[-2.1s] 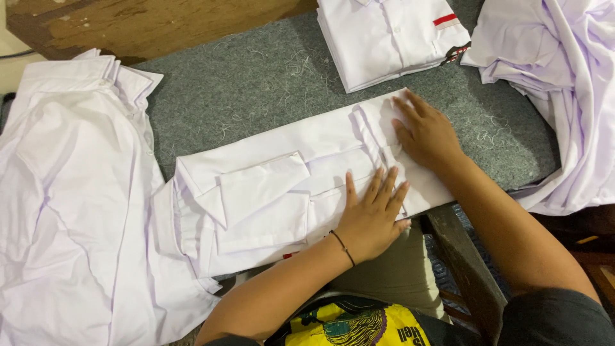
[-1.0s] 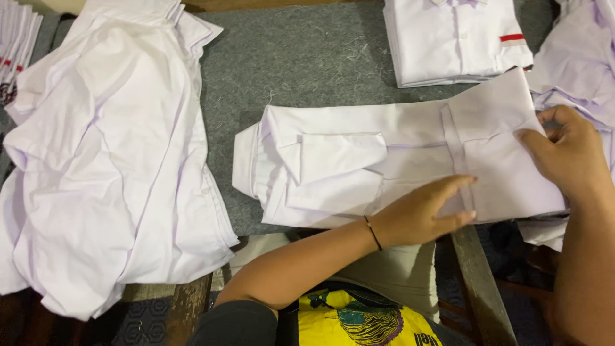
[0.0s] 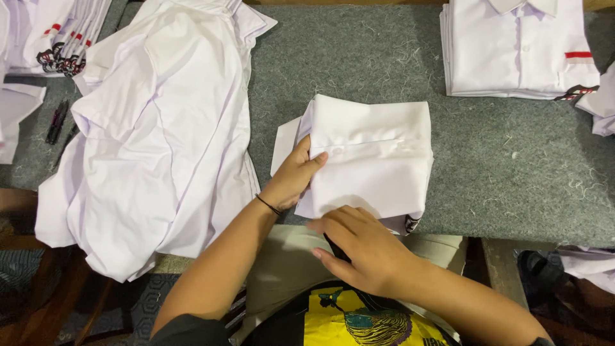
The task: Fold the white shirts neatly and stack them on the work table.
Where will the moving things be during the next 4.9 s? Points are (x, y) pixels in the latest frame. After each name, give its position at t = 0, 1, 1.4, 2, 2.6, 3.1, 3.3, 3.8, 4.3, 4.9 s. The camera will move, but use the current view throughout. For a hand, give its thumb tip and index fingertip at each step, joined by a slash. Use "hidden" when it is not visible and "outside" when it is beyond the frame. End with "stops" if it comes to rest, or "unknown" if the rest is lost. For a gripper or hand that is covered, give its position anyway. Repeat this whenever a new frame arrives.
left hand: (325, 152)/(321, 131) (313, 153)/(314, 132) (312, 155)/(314, 131) (313, 176)/(314, 147) (394, 188)/(390, 147) (393, 192)/(401, 163) (425, 240)/(438, 203) (403, 263)/(430, 251) (359, 234)/(371, 200) (322, 228)/(339, 204)
right hand: (315, 251)/(314, 233) (420, 219)/(406, 204) (427, 223)/(417, 215) (423, 229)/(408, 222) (416, 133)/(395, 141) (424, 114)/(406, 120) (422, 123)/(415, 113) (405, 133)/(400, 115) (313, 144)/(297, 132) (341, 200)/(328, 163)

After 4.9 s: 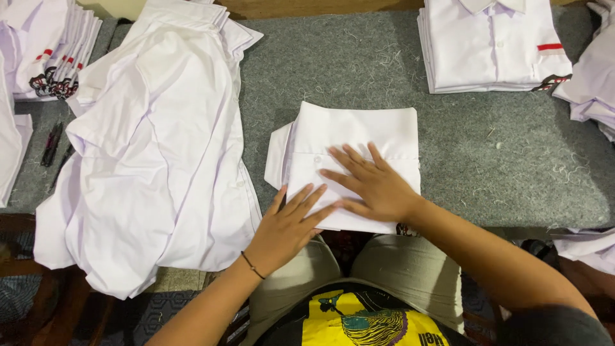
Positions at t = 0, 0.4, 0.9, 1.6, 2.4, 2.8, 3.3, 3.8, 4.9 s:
white collared shirt with red patch: (352, 165) (352, 165) (352, 165) (370, 138) (387, 142) (374, 146) (368, 170) stops
left hand: (321, 229)/(336, 205) (304, 214)/(313, 205) (288, 223)/(294, 190) (281, 168)/(260, 141) (330, 120)/(328, 108) (318, 116)/(296, 99) (316, 118)/(315, 112) (315, 109)/(309, 105) (318, 109)/(317, 105)
right hand: (337, 202)/(323, 167) (333, 234)/(326, 192) (327, 225)/(311, 192) (405, 141)/(400, 151) (433, 101)/(421, 101) (427, 108)/(429, 96) (416, 108)/(413, 106) (414, 109)/(415, 103) (415, 107)/(410, 101)

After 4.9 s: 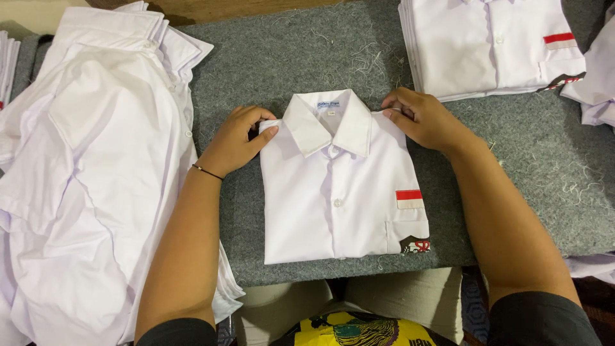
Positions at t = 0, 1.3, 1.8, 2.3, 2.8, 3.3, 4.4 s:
left hand: (276, 128)/(275, 122) (374, 250)/(388, 210) (372, 258)/(395, 227) (379, 268)/(401, 233) (378, 277)/(398, 234) (350, 287)/(365, 247) (331, 297)/(334, 248)
right hand: (391, 112)/(384, 105) (337, 163)/(316, 138) (346, 135)/(330, 110) (311, 180)/(285, 155) (297, 159)/(281, 138) (284, 138)/(264, 116) (271, 165)/(253, 145)

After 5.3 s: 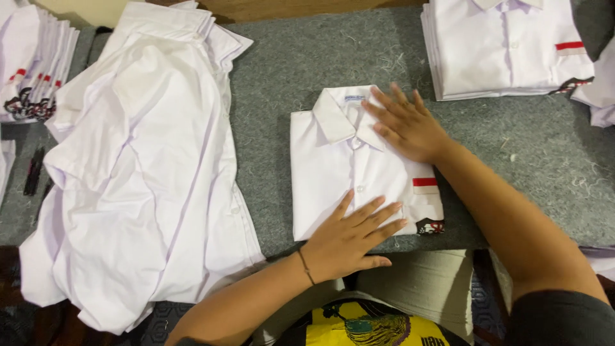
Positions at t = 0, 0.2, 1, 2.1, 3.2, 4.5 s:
left hand: (390, 265)/(404, 222) (386, 273)/(401, 233) (329, 214)/(311, 175) (379, 220)/(393, 194) (290, 115)/(288, 111) (354, 160)/(358, 124)
right hand: (374, 127)/(361, 104) (384, 105)/(375, 83) (392, 198)/(400, 161) (320, 126)/(300, 111) (403, 109)/(405, 104) (383, 116)/(381, 92)

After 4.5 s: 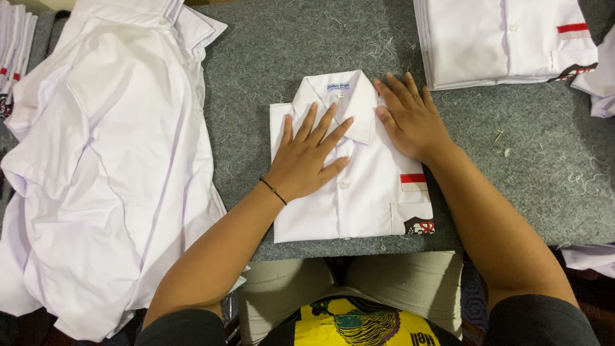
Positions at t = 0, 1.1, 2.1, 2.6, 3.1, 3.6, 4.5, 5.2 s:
left hand: (346, 159)/(351, 120) (347, 164)/(349, 129) (344, 165)/(342, 136) (314, 92)/(297, 75) (310, 87)/(308, 80) (305, 84)/(310, 86) (321, 102)/(305, 80) (320, 97)/(307, 83)
right hand: (378, 110)/(376, 83) (353, 129)/(337, 109) (304, 118)/(296, 104) (314, 95)/(307, 66) (308, 80)/(307, 70) (318, 74)/(313, 73) (313, 87)/(306, 79) (310, 83)/(309, 87)

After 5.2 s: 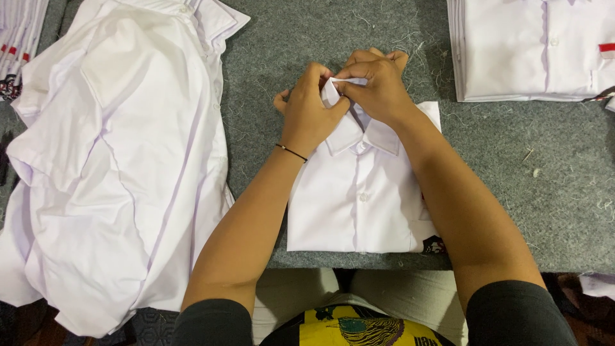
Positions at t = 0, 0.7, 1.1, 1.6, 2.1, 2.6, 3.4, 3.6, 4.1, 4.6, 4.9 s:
left hand: (343, 99)/(331, 83) (338, 87)/(335, 76) (327, 87)/(330, 79) (322, 91)/(324, 88) (324, 95)/(323, 86) (319, 98)/(326, 90) (331, 102)/(333, 96) (330, 101)/(333, 95) (333, 88)/(328, 95) (336, 88)/(330, 92) (334, 91)/(324, 89)
right hand: (333, 82)/(332, 86) (338, 77)/(334, 85) (336, 77)/(331, 82) (346, 74)/(354, 79) (337, 94)/(334, 92) (329, 92)/(334, 94) (336, 85)/(332, 79) (337, 83)/(334, 79) (333, 77)/(328, 75) (393, 78)/(395, 76) (374, 117)/(388, 83)

